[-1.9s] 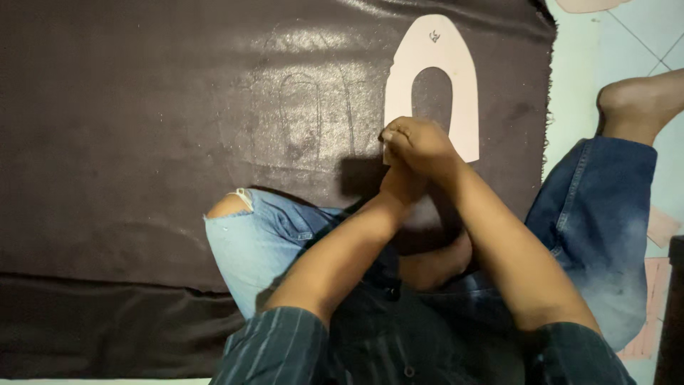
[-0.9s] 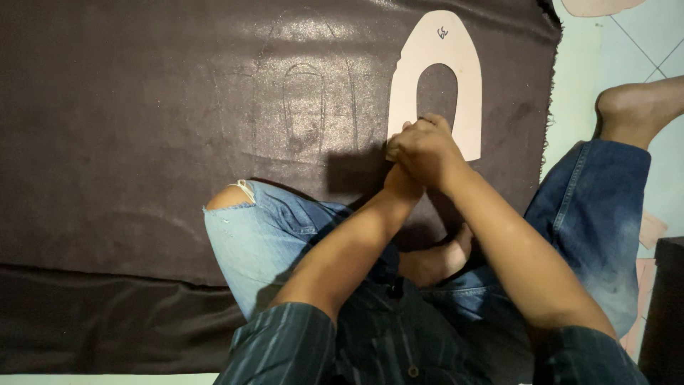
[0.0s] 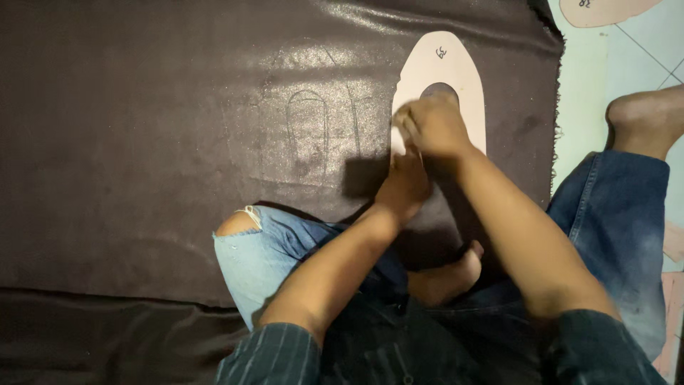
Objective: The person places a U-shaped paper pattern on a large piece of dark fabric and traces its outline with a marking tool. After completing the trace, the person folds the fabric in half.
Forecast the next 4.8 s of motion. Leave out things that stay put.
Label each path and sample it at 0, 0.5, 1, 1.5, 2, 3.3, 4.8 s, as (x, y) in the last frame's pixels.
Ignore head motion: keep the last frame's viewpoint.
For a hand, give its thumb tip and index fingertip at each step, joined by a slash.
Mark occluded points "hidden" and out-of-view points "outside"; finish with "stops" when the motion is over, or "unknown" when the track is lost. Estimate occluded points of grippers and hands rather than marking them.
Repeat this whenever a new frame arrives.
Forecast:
small thin marking tool: (400, 117) (405, 109) (407, 82) (402, 87) (403, 80) (428, 47) (468, 143)
left hand: (422, 172)/(410, 143) (418, 167)/(411, 141) (412, 136)/(404, 125) (416, 146)/(414, 110) (412, 152)/(413, 118) (414, 149)/(454, 119) (407, 141)/(441, 119)
right hand: (403, 118)/(399, 122) (403, 111)/(403, 116) (406, 86)/(405, 84) (403, 85)/(403, 84) (407, 78)/(404, 79) (435, 46)/(435, 43) (474, 145)/(473, 141)

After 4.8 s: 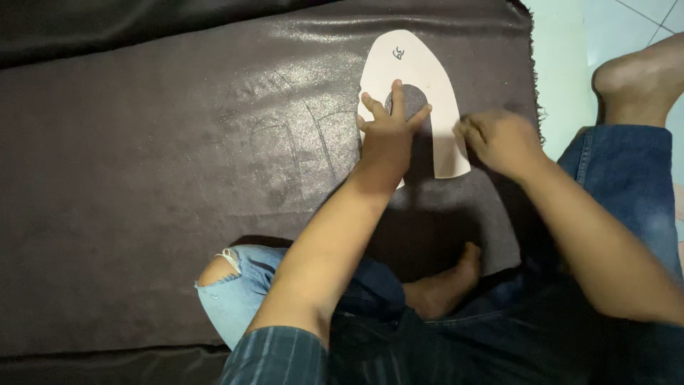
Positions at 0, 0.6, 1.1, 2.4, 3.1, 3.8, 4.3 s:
small thin marking tool: (460, 127) (454, 130) (444, 147) (427, 152) (406, 161) (427, 152) (416, 157)
left hand: (397, 136)/(428, 106) (374, 147)/(416, 103) (347, 153)/(399, 99) (332, 162)/(388, 92) stops
right hand: (465, 128)/(464, 124) (459, 135)/(460, 135) (441, 151)/(442, 151) (424, 155)/(428, 152) (407, 168)/(411, 173) (423, 155)/(427, 150) (415, 162)/(415, 158)

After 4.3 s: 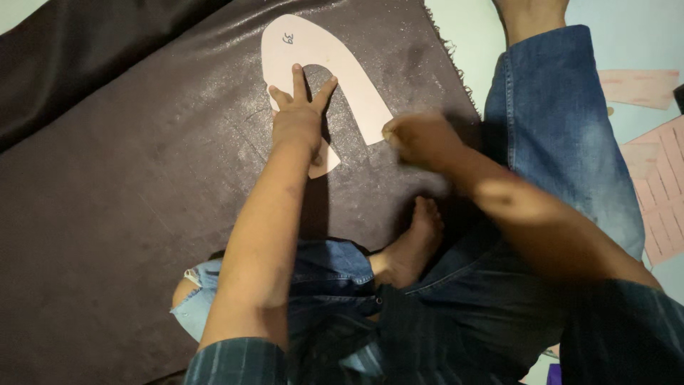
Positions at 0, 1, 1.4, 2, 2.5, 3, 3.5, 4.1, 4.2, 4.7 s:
small thin marking tool: (388, 133) (383, 131) (377, 118) (385, 116) (351, 58) (353, 53) (347, 48) (321, 79) (322, 76) (324, 89)
left hand: (305, 165)/(336, 80) (326, 161)/(304, 69) (329, 165)/(310, 74) (330, 159)/(303, 77) (323, 152)/(303, 80) (341, 172)/(306, 78) (342, 172)/(310, 80) stops
right hand: (388, 137)/(388, 133) (382, 139)/(385, 137) (379, 116)/(389, 125) (388, 124)/(396, 128) (348, 64)/(348, 62) (346, 58)/(346, 58) (339, 51)/(340, 50) (316, 79)/(319, 78) (318, 82)/(320, 80) (324, 97)/(329, 96)

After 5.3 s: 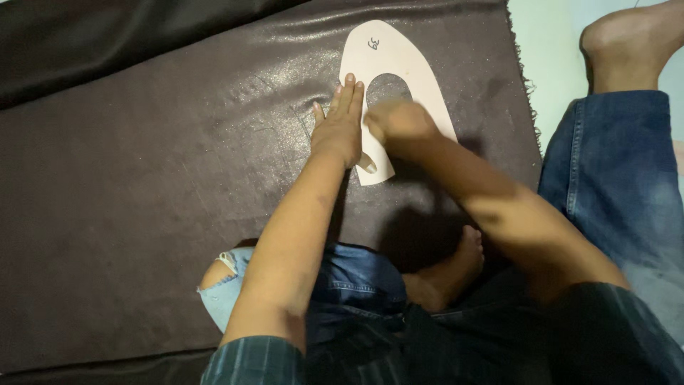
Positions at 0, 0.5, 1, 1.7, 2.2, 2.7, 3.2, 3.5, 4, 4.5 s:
small thin marking tool: (369, 119) (385, 157) (385, 146) (397, 154) (385, 164) (382, 167) (376, 172) (396, 161) (405, 155) (405, 159)
left hand: (369, 176)/(359, 82) (365, 168)/(357, 77) (362, 163)/(355, 73) (361, 158)/(346, 89) (362, 162)/(348, 89) (363, 162)/(347, 92) (366, 161)/(350, 95) (367, 163)/(353, 93) stops
right hand: (372, 128)/(375, 126) (387, 167)/(390, 163) (381, 148)/(385, 150) (390, 159)/(391, 155) (385, 169)/(380, 164) (382, 174)/(375, 169) (376, 175)/(371, 170) (390, 168)/(389, 164) (397, 162)/(397, 158) (399, 165)/(399, 161)

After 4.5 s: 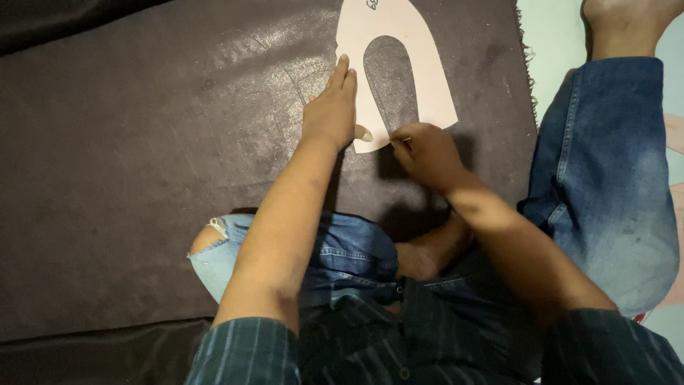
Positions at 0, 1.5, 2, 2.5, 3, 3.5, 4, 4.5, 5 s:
pink U-shaped paper pattern marked 39: (379, 25) (382, 17) outside (248, 25) (250, 31) (251, 32) (253, 34) stops
small thin marking tool: (400, 139) (448, 97) (461, 98) (417, 144) (413, 153) (415, 159) (417, 163) stops
left hand: (362, 143)/(351, 68) (367, 104)/(349, 97) (300, 103)/(291, 95) (242, 116)/(239, 114) (251, 121)/(248, 124) (254, 122)/(251, 124) (256, 123)/(255, 126) (257, 124)/(254, 128) (260, 129)/(253, 135)
right hand: (394, 144)/(393, 141) (453, 106)/(448, 94) (454, 96)/(451, 93) (416, 125)/(411, 129) (410, 155)/(406, 150) (404, 161)/(404, 157) (408, 166)/(408, 164) stops

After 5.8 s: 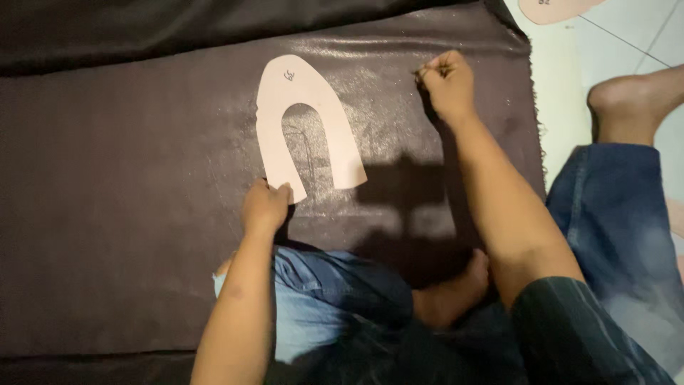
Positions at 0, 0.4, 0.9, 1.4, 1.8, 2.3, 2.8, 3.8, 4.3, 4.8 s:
pink U-shaped paper pattern marked 39: (296, 93) (297, 100) (300, 100) (301, 100) (300, 100) (309, 84) (310, 73) (338, 78) (434, 54) (571, 139)
small thin marking tool: (426, 71) (422, 58) (434, 60) (433, 66) (434, 61) (474, 126) (421, 167) (418, 133) (460, 159) (567, 228)
left hand: (287, 186)/(270, 190) (291, 195)/(275, 204) (293, 195)/(279, 203) (294, 196)/(279, 204) (294, 196)/(279, 204) (300, 176)/(285, 176) (306, 150)/(304, 158) (187, 318)/(179, 352) unknown
right hand: (421, 65)/(428, 65) (421, 52)/(429, 52) (427, 58)/(435, 59) (429, 63)/(436, 64) (427, 59)/(436, 60) (480, 106)/(477, 122) (427, 161)/(419, 161) (403, 146)/(411, 132) (447, 160)/(455, 153) (546, 218)/(561, 211)

